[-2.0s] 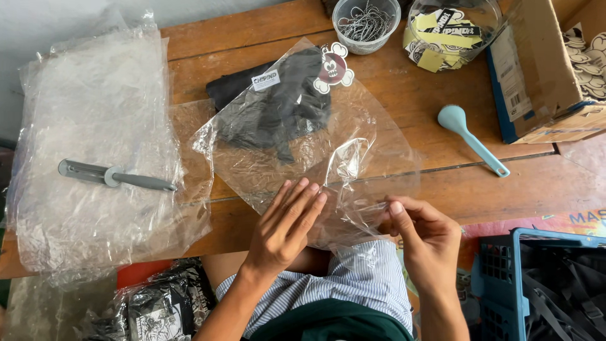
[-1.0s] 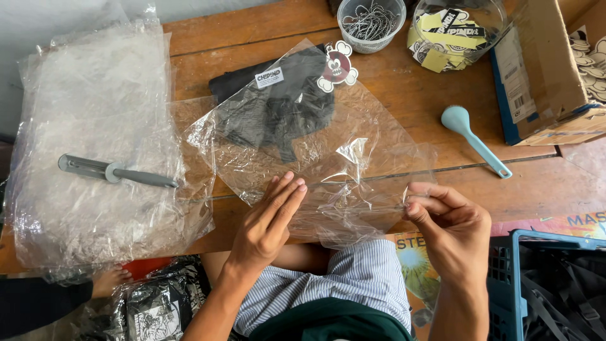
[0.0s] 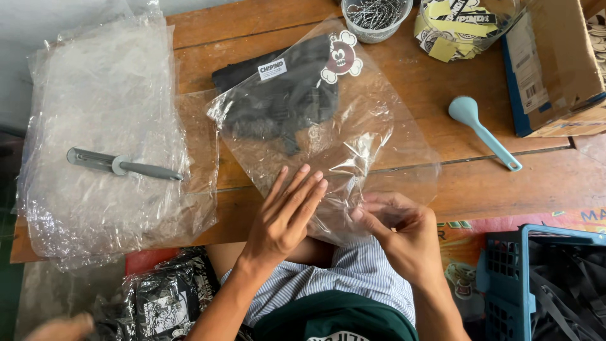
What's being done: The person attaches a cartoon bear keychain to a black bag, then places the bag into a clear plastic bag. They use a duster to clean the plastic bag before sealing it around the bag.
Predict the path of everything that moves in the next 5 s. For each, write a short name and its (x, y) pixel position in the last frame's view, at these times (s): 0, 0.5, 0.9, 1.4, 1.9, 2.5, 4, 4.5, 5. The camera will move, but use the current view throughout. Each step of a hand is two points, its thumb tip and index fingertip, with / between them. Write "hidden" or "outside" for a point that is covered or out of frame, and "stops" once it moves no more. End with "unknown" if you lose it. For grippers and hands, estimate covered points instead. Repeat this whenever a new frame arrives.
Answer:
clear plastic bag: (327, 137) (318, 137) (315, 137) (311, 146) (317, 161) (317, 195) (309, 188) (307, 197) (305, 196)
left hand: (298, 195)/(323, 184) (274, 194)/(302, 180) (299, 194)/(303, 182) (305, 203)/(320, 194) (335, 232)/(332, 214) (158, 174)/(140, 156) (276, 207)/(268, 166) (277, 208)/(269, 170) (257, 170)/(254, 143)
right hand: (354, 213)/(356, 208) (375, 220)/(372, 202) (395, 221)/(396, 206) (402, 199)/(405, 203) (432, 182)/(425, 170) (411, 131)/(401, 129) (422, 182)/(428, 181) (422, 229)/(419, 235) (454, 211)/(460, 195)

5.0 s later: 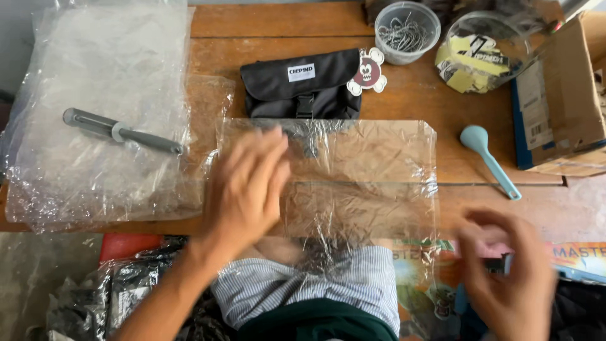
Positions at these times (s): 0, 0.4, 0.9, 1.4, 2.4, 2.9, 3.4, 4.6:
clear plastic bag: (327, 197) (327, 201) (338, 193) (338, 193) (338, 193) (340, 180) (344, 180) (351, 181)
black buckle pouch with cartoon tag: (302, 89) (305, 88) (301, 49) (293, 49) stops
brown feather duster: (459, 9) (459, 9) (459, 9) outside (407, 102) (378, 207) (357, 201) hidden
left hand: (283, 165)/(286, 139) (293, 77)/(288, 60) (285, 15)/outside (393, 1)/outside outside (268, 215)/(269, 179) stops
right hand: (464, 230)/(471, 217) (354, 211)/(365, 166) (424, 104)/(433, 78) outside (496, 215)/(495, 169) (425, 303)/(419, 264) (398, 293)/(390, 255) unknown

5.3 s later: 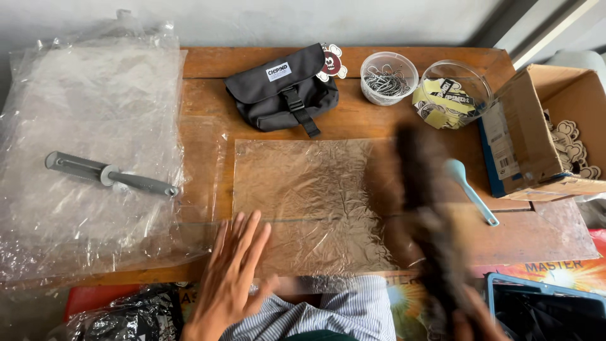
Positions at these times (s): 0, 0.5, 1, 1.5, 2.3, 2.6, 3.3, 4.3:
clear plastic bag: (336, 207) (326, 214) (384, 192) (342, 152) (323, 193) (333, 201) (348, 192) (356, 189)
brown feather duster: (431, 218) (560, 268) (591, 279) (542, 63) (400, 190) (404, 209) (334, 225) (458, 15)
left hand: (277, 278)/(268, 226) (267, 275)/(271, 263) (261, 196)/(262, 183) (254, 104)/(244, 108) (349, 275)/(356, 228) (321, 259)/(319, 211) (325, 261)/(317, 213) (341, 49)/(371, 7)
right hand: (457, 313)/(455, 290) (478, 286)/(487, 277) (576, 255)/(575, 257) (473, 128)/(494, 143) (410, 303)/(410, 259) (427, 301)/(430, 258) (396, 319)/(390, 271) (540, 36)/(525, 6)

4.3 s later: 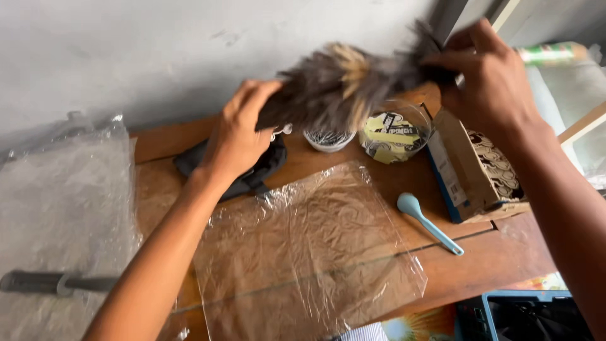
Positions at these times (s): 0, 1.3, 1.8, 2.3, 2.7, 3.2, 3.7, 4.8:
clear plastic bag: (305, 260) (297, 269) outside (209, 329) (203, 313) (207, 291) (202, 299) (204, 273)
brown feather duster: (360, 83) (346, 108) stops
left hand: (266, 128)/(279, 93) (290, 200)/(293, 209) (171, 312)/(11, 288) outside outside/(155, 333) (270, 328)/(264, 320) (224, 322)/(229, 315) (226, 323)/(239, 320)
right hand: (444, 82)/(422, 61) (382, 171)/(389, 125) (355, 241)/(366, 237) outside (276, 338)/(276, 330) (293, 335)/(288, 332) outside (252, 162)/(254, 136)

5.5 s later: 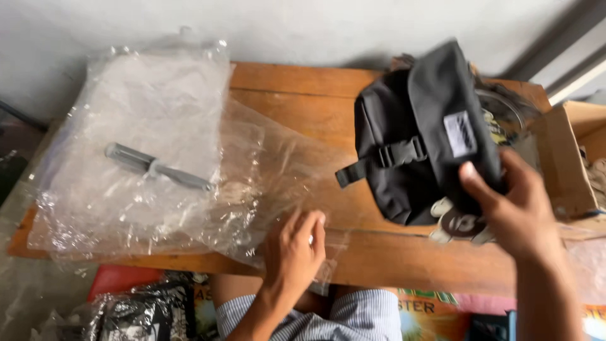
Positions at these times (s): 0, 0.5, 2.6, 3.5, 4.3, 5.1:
clear plastic bag: (270, 194) (270, 184) (301, 194) (277, 166) (313, 153) (332, 121)
black buckle pouch with cartoon tag: (428, 137) (399, 253) (405, 268) (359, 243) (359, 243) (416, 226)
left hand: (317, 219)/(319, 221) (320, 209)/(319, 209) (225, 226)/(215, 212) (249, 211)/(243, 187) (248, 213)/(233, 183) (303, 124)/(269, 107)
right hand: (460, 167)/(474, 177) (436, 282)/(431, 278) (432, 306)/(441, 279) (294, 228)/(288, 199) (311, 231)/(330, 183) (423, 251)/(426, 241)

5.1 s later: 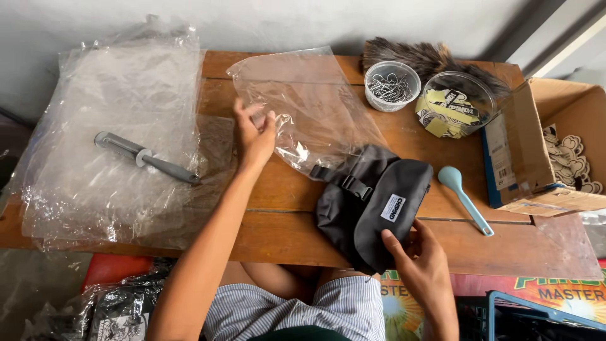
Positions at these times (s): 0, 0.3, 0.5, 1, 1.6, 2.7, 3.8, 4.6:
clear plastic bag: (303, 109) (304, 104) (302, 105) (305, 105) (307, 100) (275, 127) (270, 134) (264, 124)
black buckle pouch with cartoon tag: (374, 207) (372, 203) (374, 206) (396, 214) (397, 217) (396, 203) (380, 180) (380, 180)
left hand: (272, 113)/(238, 98) (338, 165)/(327, 166) (340, 168)/(326, 161) (340, 174)/(319, 159) (306, 169)/(319, 159) (252, 219)/(269, 219) (251, 220)/(259, 223) (301, 187)/(292, 185)
right hand: (387, 233)/(393, 224) (391, 227)/(395, 219) (396, 229)/(401, 219) (428, 238)/(426, 230) (431, 238)/(428, 230) (422, 224)/(421, 216) (313, 205)/(299, 192) (381, 216)/(435, 196)

